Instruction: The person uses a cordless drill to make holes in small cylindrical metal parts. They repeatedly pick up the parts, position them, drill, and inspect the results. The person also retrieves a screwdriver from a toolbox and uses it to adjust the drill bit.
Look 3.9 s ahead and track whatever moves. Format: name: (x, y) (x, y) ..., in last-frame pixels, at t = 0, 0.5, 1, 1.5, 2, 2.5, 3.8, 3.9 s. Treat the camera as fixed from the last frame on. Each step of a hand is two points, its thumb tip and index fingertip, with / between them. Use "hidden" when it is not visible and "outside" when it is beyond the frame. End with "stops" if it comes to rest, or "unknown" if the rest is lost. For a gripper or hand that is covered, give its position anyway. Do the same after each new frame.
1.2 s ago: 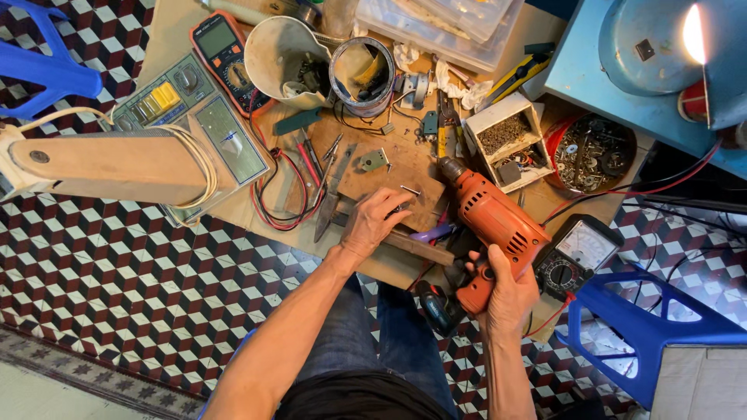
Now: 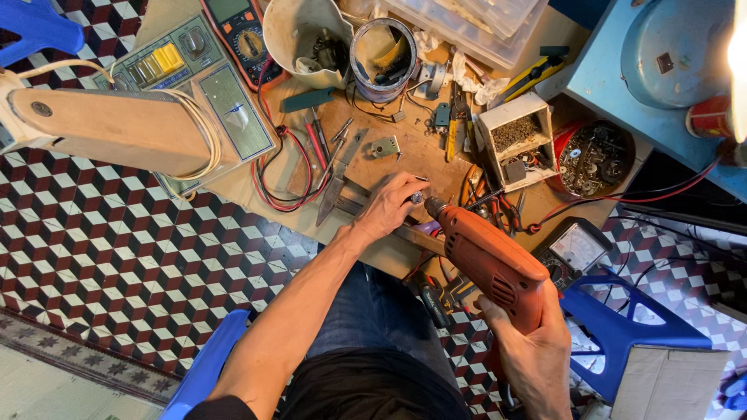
orange electric drill: (490, 259) (485, 256) (479, 256) (484, 255) (480, 259) (476, 253) (495, 254) (495, 253)
right hand: (483, 302)/(509, 268) (477, 297)/(503, 267) (470, 297)/(496, 265) (478, 293)/(505, 263) (471, 301)/(504, 268) (463, 293)/(498, 265) (485, 285)/(528, 256) (485, 283)/(524, 257)

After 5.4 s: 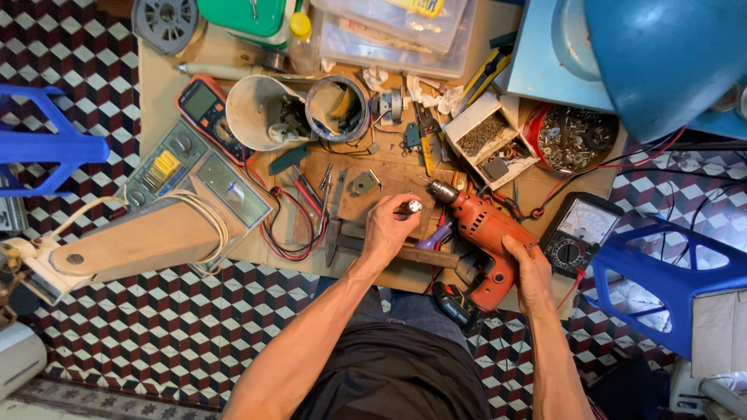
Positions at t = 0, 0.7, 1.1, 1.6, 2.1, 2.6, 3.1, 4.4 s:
orange electric drill: (489, 232) (470, 206) stops
small cylindrical metal part: (413, 207) (499, 110) (496, 100) (507, 95) (505, 99) (495, 103) (495, 102) (480, 130)
left hand: (417, 215)/(417, 200) (500, 130)/(501, 101) (496, 118)/(505, 86) (502, 110)/(518, 73) (497, 104)/(517, 66) (490, 111)/(511, 72) (490, 117)/(509, 78) (481, 141)/(483, 122)
right hand: (511, 240)/(509, 237) (510, 128)/(519, 108) (501, 113)/(508, 92) (504, 114)/(513, 88) (500, 118)/(508, 93) (493, 121)/(503, 97) (495, 119)/(507, 95) (486, 145)/(493, 124)

